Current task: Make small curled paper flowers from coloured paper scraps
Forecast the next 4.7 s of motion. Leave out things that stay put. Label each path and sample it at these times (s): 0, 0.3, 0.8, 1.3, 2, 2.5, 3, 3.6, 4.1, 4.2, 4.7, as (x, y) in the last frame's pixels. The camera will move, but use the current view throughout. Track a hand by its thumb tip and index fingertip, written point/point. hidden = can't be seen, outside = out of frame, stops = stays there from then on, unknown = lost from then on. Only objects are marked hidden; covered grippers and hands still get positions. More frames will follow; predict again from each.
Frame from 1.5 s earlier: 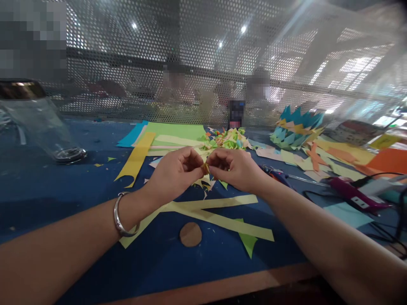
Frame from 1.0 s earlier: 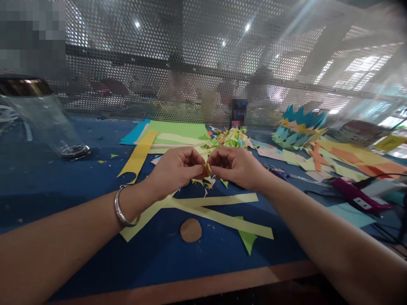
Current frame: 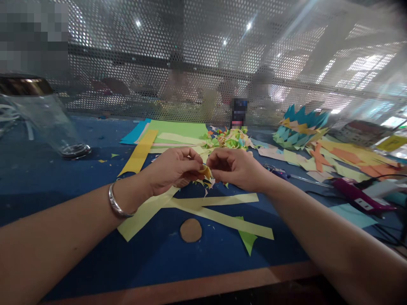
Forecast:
small yellow paper flower: (205, 172) (204, 176) (205, 181) (206, 172) (211, 168) stops
left hand: (207, 167)/(200, 165) (207, 169)/(201, 168) (209, 172)/(206, 171) (206, 167)/(202, 161) (211, 168)/(205, 154) (207, 165)/(204, 155) (203, 168)/(208, 168) stops
right hand: (211, 176)/(209, 172) (211, 179)/(203, 169) (214, 186)/(209, 177) (212, 177)/(209, 169) (214, 173)/(211, 167) (214, 174)/(210, 168) (216, 174)/(211, 168) (215, 174)/(213, 170) stops

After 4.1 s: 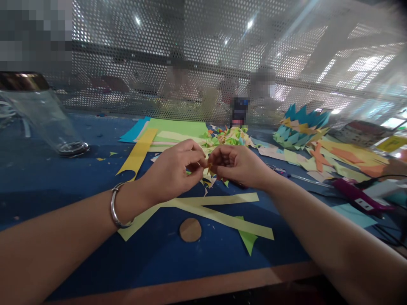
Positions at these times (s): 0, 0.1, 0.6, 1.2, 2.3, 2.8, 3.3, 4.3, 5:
small yellow paper flower: (209, 165) (210, 166) (210, 165) (207, 166) (205, 158) (205, 156) (206, 161) stops
left hand: (202, 169)/(208, 171) (205, 171)/(209, 169) (205, 170)/(209, 168) (202, 171)/(203, 170) (201, 162)/(197, 162) (199, 160)/(196, 161) (199, 164)/(201, 165) stops
right hand: (214, 173)/(211, 167) (215, 172)/(212, 166) (213, 171)/(212, 166) (210, 173)/(210, 168) (210, 162)/(207, 160) (209, 160)/(207, 157) (211, 163)/(208, 164) (213, 166)/(207, 167) (211, 166)/(206, 168)

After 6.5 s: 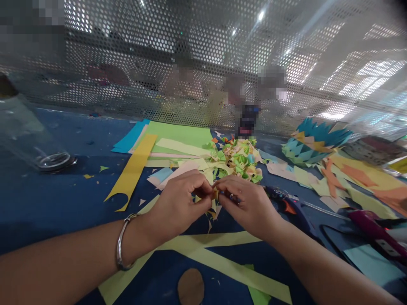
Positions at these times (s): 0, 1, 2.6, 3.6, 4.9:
small yellow paper flower: (214, 194) (213, 193) (214, 185) (219, 193) (225, 208)
blue hot glue gun: (292, 208) (292, 208) hidden (318, 215) (297, 231)
left hand: (206, 196)/(209, 201) (207, 197)/(207, 199) (209, 187)/(207, 189) (212, 195)/(210, 199) (213, 206)/(218, 214)

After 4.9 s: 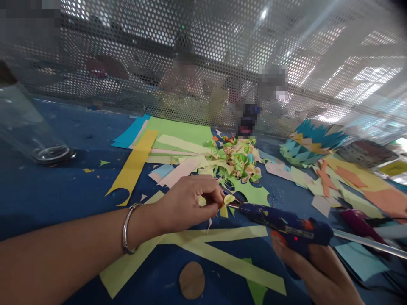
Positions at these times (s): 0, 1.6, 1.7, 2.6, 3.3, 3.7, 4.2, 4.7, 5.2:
small yellow paper flower: (227, 204) (206, 158) (206, 158) (205, 160) (208, 168) (216, 176) (215, 176) (215, 178) (214, 179)
blue hot glue gun: (294, 227) hidden (290, 206) stops
left hand: (216, 202)/(220, 210) (205, 164)/(200, 160) (205, 164)/(200, 160) (201, 166)/(199, 164) (202, 169)/(202, 169) (205, 178)/(209, 180) (206, 178)/(209, 181) (206, 180)/(209, 184) (204, 181)/(208, 184)

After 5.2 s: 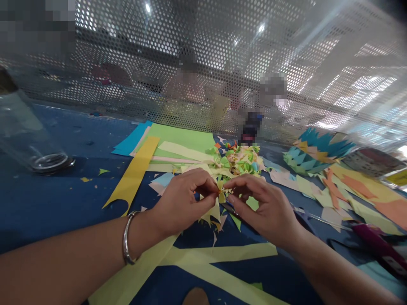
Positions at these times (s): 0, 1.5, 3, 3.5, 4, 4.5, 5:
small yellow paper flower: (221, 192) (219, 187) (232, 214) (238, 178) (243, 150) hidden hidden
pale pink paper scrap: hidden hidden (192, 213) (192, 213) (192, 213) (192, 213) (182, 228)
left hand: (210, 194)/(215, 198) (211, 186)/(213, 190) (199, 187)/(194, 178) (250, 206)/(246, 212) (249, 143)/(249, 146) (193, 188)/(186, 179) (184, 189)/(181, 185)
right hand: (232, 198)/(227, 190) (226, 195)/(226, 194) (242, 210)/(255, 222) (252, 206)/(259, 217) (268, 179)/(272, 189) (260, 187)/(264, 192) (274, 180)/(279, 184)

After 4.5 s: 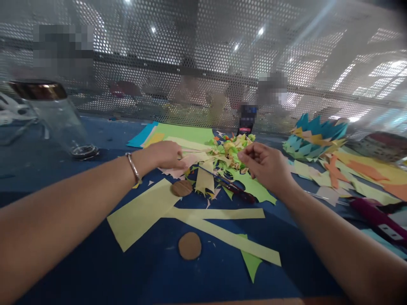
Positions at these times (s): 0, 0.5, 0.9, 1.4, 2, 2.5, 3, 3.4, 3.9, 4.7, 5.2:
pale yellow paper scrap with scalloped edge: (205, 178) (205, 178) (205, 178) (205, 178) (205, 178) (205, 178) (205, 178) (205, 178) (207, 179) (213, 184) (215, 179)
pale pink paper scrap: (177, 169) (169, 173) (156, 169) stops
left hand: (188, 164)/(183, 159) (181, 165)/(178, 164) (168, 159)/(169, 151) (211, 187)/(198, 175) (217, 187)/(201, 177) (204, 176)/(201, 167) (200, 174)/(200, 179) (210, 192)/(209, 177) (205, 196)/(209, 172) (202, 175)/(225, 178) (202, 178)/(227, 174)
right hand: (238, 155)/(243, 160) (247, 146)/(254, 152) (230, 170)/(236, 172) (228, 183)/(230, 184) (231, 183)/(233, 186) (228, 182)/(229, 184) (225, 186)/(226, 186) (227, 201)/(227, 201) (223, 197)/(224, 200) (220, 173)/(217, 167) (225, 171)/(220, 165)

